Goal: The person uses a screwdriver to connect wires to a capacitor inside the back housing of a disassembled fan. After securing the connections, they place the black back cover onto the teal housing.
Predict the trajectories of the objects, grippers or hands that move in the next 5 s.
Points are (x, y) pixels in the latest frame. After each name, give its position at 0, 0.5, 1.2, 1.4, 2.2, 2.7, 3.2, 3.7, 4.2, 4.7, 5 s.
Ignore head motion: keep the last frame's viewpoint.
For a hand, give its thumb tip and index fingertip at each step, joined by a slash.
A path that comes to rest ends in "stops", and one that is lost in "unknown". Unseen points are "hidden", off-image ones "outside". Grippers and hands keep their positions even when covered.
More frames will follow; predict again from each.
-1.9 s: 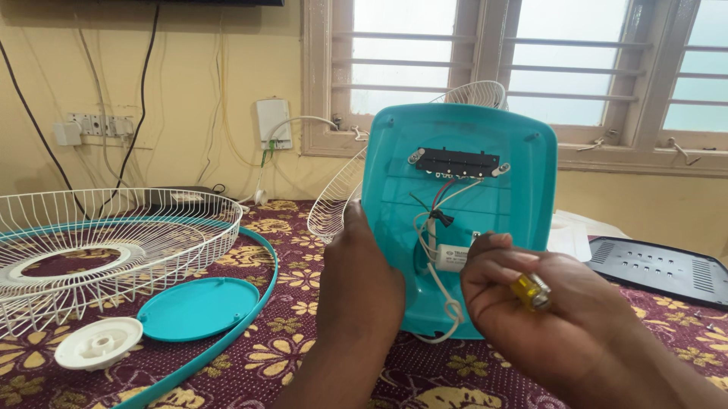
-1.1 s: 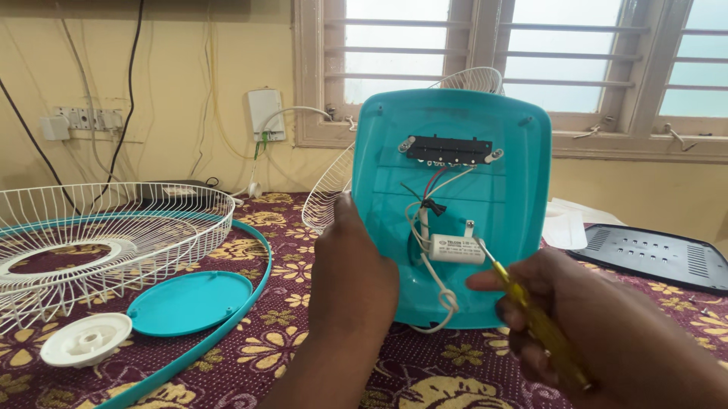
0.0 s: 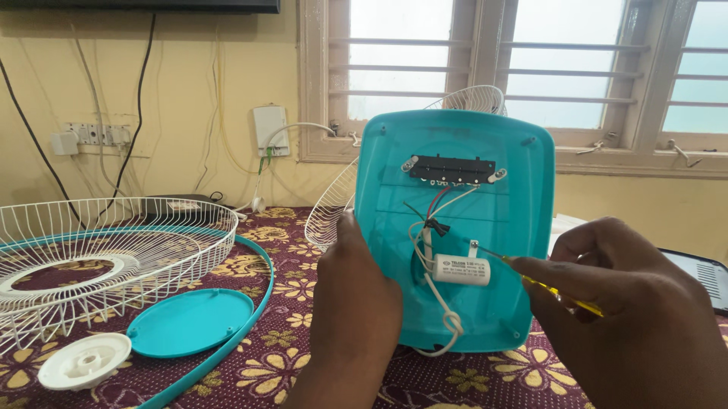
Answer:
yellow-handled screwdriver: (546, 289) (510, 261) (534, 272) (537, 284) (535, 296) (534, 294) (539, 287) (541, 275) (529, 289) (529, 288) (535, 286)
right hand: (530, 294)/(517, 267) (534, 301)/(509, 276) (514, 282)/(509, 261) (511, 291)/(513, 272) (504, 285)/(499, 277) (504, 273)/(503, 263) (504, 287)/(520, 275) (499, 262)/(512, 269) (485, 286)/(489, 267) (492, 287)/(495, 257) (502, 285)/(504, 262)

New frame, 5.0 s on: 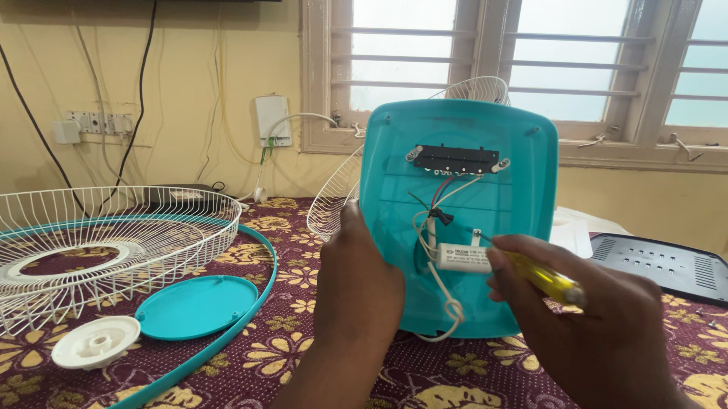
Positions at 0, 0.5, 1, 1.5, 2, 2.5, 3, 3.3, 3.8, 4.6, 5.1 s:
yellow-handled screwdriver: (536, 273) (457, 330) (468, 357) (450, 363) (423, 361) (385, 390) (324, 363) (280, 383) (234, 338) (253, 317) (264, 321)
left hand: (378, 261)/(355, 204) (391, 253)/(340, 189) (413, 241)/(385, 172) (394, 302)/(369, 214) (338, 366)/(292, 284) (349, 361)/(296, 293) (293, 396)/(246, 324) (254, 408)/(256, 370) (253, 374)/(212, 356) (256, 381)/(257, 345) (319, 372)/(306, 352)
right hand: (503, 272)/(505, 250) (452, 350)/(486, 374) (444, 374)/(458, 373) (446, 387)/(475, 388) (431, 388)/(448, 382) (372, 360)/(380, 320) outside/(328, 357) (315, 388)/(269, 359) outside/(285, 367) outside/(353, 370) (626, 386)/(656, 369)

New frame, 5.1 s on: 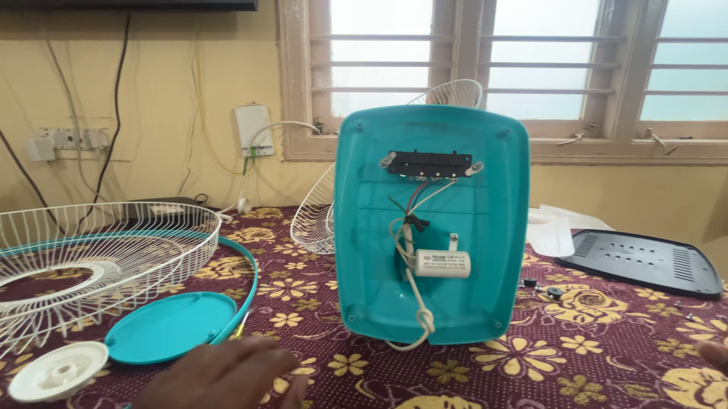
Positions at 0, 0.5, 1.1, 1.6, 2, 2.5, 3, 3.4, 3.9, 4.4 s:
black vented back cover: (637, 261) (637, 261) (637, 261) (637, 261) (637, 261) (637, 261) (637, 261) (637, 261) (635, 244) (664, 255)
left hand: (300, 383)/(288, 364) (565, 334)/(546, 317) (664, 281)/(636, 273) (653, 283)/(627, 266) (655, 291)/(633, 266) (636, 295)/(616, 265) (638, 297)/(622, 263) (639, 299)/(623, 267) (642, 294)/(627, 264) (645, 295)/(624, 272)
right hand: (601, 380)/(628, 362) (679, 370)/outside (673, 371)/outside (664, 361)/outside (658, 361)/(719, 395) (652, 362)/(717, 397) (717, 291)/outside (719, 288)/(716, 226) (690, 296)/(676, 283) (675, 289)/(721, 306)

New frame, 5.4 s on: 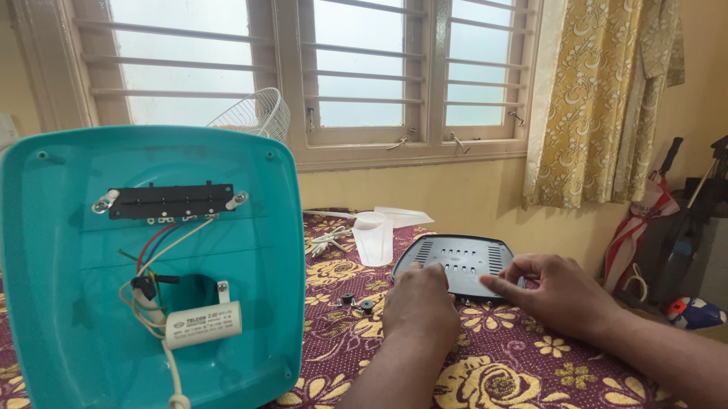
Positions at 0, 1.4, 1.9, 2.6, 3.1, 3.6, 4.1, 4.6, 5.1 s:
black vented back cover: (458, 264) (465, 251) (483, 225) (518, 226) (510, 228) (513, 191) (455, 208) (236, 265) (159, 299)
left hand: (450, 299)/(440, 286) (462, 278)/(427, 228) (423, 270)/(395, 189) (350, 262)/(302, 146) (318, 328)/(268, 198) (325, 334)/(260, 222) (258, 247)/(243, 211) (88, 330)/(87, 294) outside/(22, 388)
right hand: (482, 283)/(512, 292) (509, 279)/(500, 253) (528, 266)/(520, 233) (560, 265)/(559, 235) (556, 265)/(554, 242) (551, 248)/(570, 225) (507, 303)/(555, 248) outside/(393, 263) (322, 356)/(387, 254)

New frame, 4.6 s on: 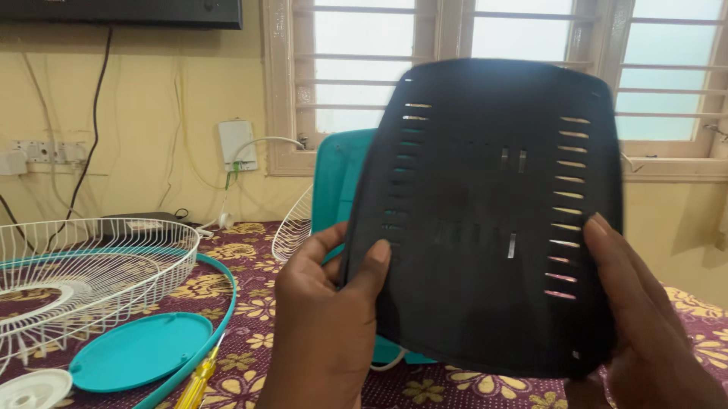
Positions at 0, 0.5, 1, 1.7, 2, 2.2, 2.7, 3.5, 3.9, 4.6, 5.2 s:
black vented back cover: (483, 218) (422, 235) (403, 253) (456, 194) (488, 238) (491, 247) (492, 265) (497, 270) (493, 274) (531, 267) (432, 219)
left hand: (382, 246)/(365, 229) (324, 287)/(318, 278) (322, 291)/(314, 266) (503, 335)/(446, 253) (565, 340)/(513, 259) (578, 352)/(512, 272) (581, 364)/(458, 277) (257, 194)/(225, 133) (297, 213)/(268, 195) (351, 239)/(346, 249) (314, 231)/(313, 241)
right hand: (554, 351)/(591, 237) (521, 296)/(574, 234) (503, 309)/(508, 261) (544, 307)/(484, 286) (522, 279)/(478, 251) (572, 328)/(512, 264) (540, 305)/(440, 271) (450, 353)/(465, 307) (546, 359)/(567, 326) (598, 319)/(614, 292) (525, 234)/(513, 203)

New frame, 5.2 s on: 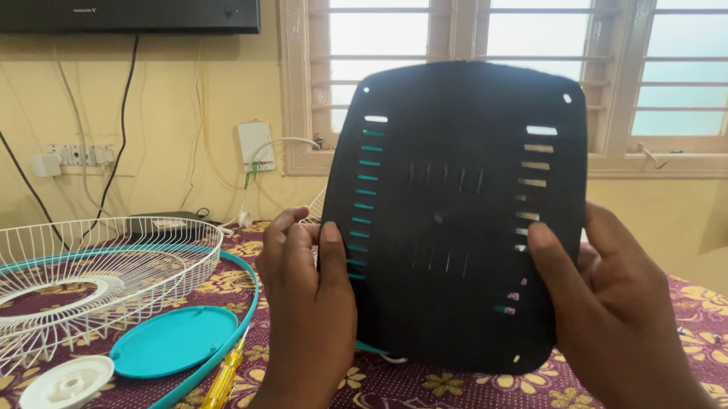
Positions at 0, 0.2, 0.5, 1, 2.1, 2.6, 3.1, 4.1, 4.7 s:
black vented back cover: (450, 218) (435, 210) (427, 231) (427, 250) (427, 268) (429, 267) (450, 224) (416, 267) (445, 243)
left hand: (335, 231)/(334, 240) (330, 233)/(323, 241) (317, 228)/(321, 247) (298, 222)/(317, 247) (313, 216)/(321, 217) (321, 213)/(334, 220) (350, 235)/(354, 240) (306, 217)/(313, 226) (435, 331)/(432, 312)
right hand: (544, 231)/(530, 201) (519, 214)/(517, 185) (504, 245)/(515, 218) (515, 260)/(518, 246) (538, 252)/(524, 242) (549, 245)/(527, 247) (545, 267)/(538, 252) (525, 254)/(507, 251) (557, 244)/(534, 244)

